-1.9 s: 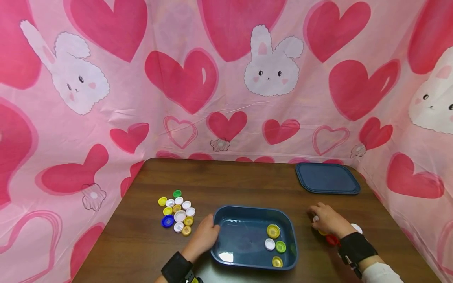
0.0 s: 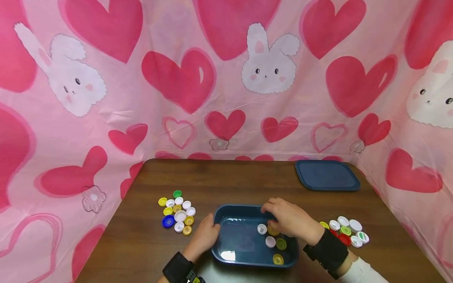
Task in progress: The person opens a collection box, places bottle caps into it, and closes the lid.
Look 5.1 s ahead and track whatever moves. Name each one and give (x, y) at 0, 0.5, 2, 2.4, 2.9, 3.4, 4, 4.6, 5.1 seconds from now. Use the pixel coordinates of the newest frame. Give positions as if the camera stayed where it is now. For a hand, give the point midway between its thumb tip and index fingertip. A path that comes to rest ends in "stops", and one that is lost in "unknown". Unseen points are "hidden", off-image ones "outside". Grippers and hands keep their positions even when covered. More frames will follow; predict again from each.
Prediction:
yellow bottle cap: (324, 226) (324, 226) (322, 226) (322, 224) (318, 221) (303, 219) (274, 234) (266, 249) (266, 256)
right hand: (264, 221) (294, 207) (315, 229) (316, 230) (313, 227) (298, 225) (271, 241) (261, 258) (261, 254)

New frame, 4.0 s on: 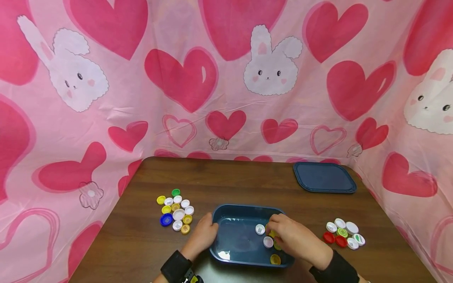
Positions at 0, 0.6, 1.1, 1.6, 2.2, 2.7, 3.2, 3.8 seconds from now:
yellow bottle cap: (273, 234) (264, 249) (264, 256) stops
right hand: (269, 241) (259, 257) (259, 254) (275, 232) (324, 219) (325, 227) stops

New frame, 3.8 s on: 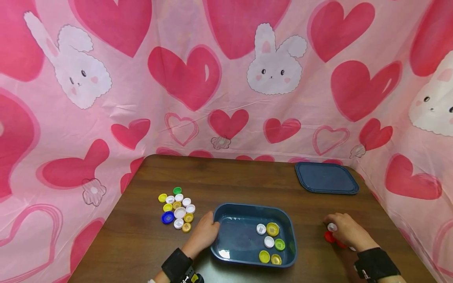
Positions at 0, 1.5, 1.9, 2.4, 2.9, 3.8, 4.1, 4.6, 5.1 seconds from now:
white bottle cap: (332, 227) (294, 218) (268, 226) (258, 239) (256, 243) stops
red bottle cap: (329, 237) (329, 237) (329, 237) (329, 237) (329, 237) (329, 237) (324, 238) (324, 235) (303, 224)
right hand: (327, 230) (288, 224) (264, 236) (253, 246) (256, 238) (311, 235) (317, 239) (318, 240) (296, 228)

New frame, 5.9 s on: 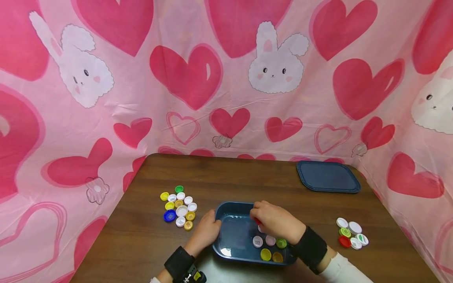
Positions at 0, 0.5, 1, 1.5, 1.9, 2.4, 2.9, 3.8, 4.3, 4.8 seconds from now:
red bottle cap: (258, 220) (251, 222) (249, 225) stops
white bottle cap: (342, 223) (342, 223) (342, 223) (342, 223) (342, 223) (342, 223) (342, 223) (341, 222) (337, 218) (315, 208)
right hand: (252, 228) (248, 227) (244, 229) (245, 227) (262, 217) (311, 212) (333, 219) (335, 223) (331, 221) (310, 213)

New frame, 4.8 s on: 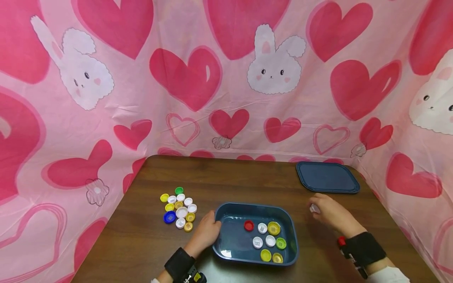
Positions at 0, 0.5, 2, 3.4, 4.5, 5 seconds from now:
white bottle cap: (314, 208) (284, 208) (244, 239) stops
right hand: (309, 214) (279, 214) (237, 237) (303, 210) (348, 223) (347, 225)

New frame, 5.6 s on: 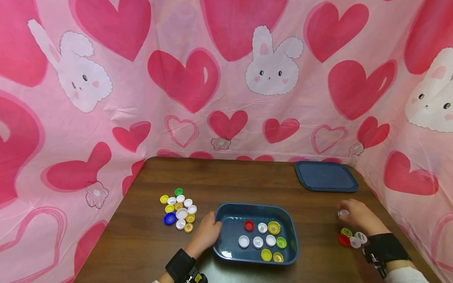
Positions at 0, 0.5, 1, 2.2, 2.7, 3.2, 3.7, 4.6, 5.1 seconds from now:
large white bottle cap: (343, 215) (320, 206) (290, 205) (239, 222) (238, 228) stops
right hand: (339, 216) (313, 209) (283, 211) (232, 228) (232, 228) (241, 221) (267, 214) (348, 224) (359, 236)

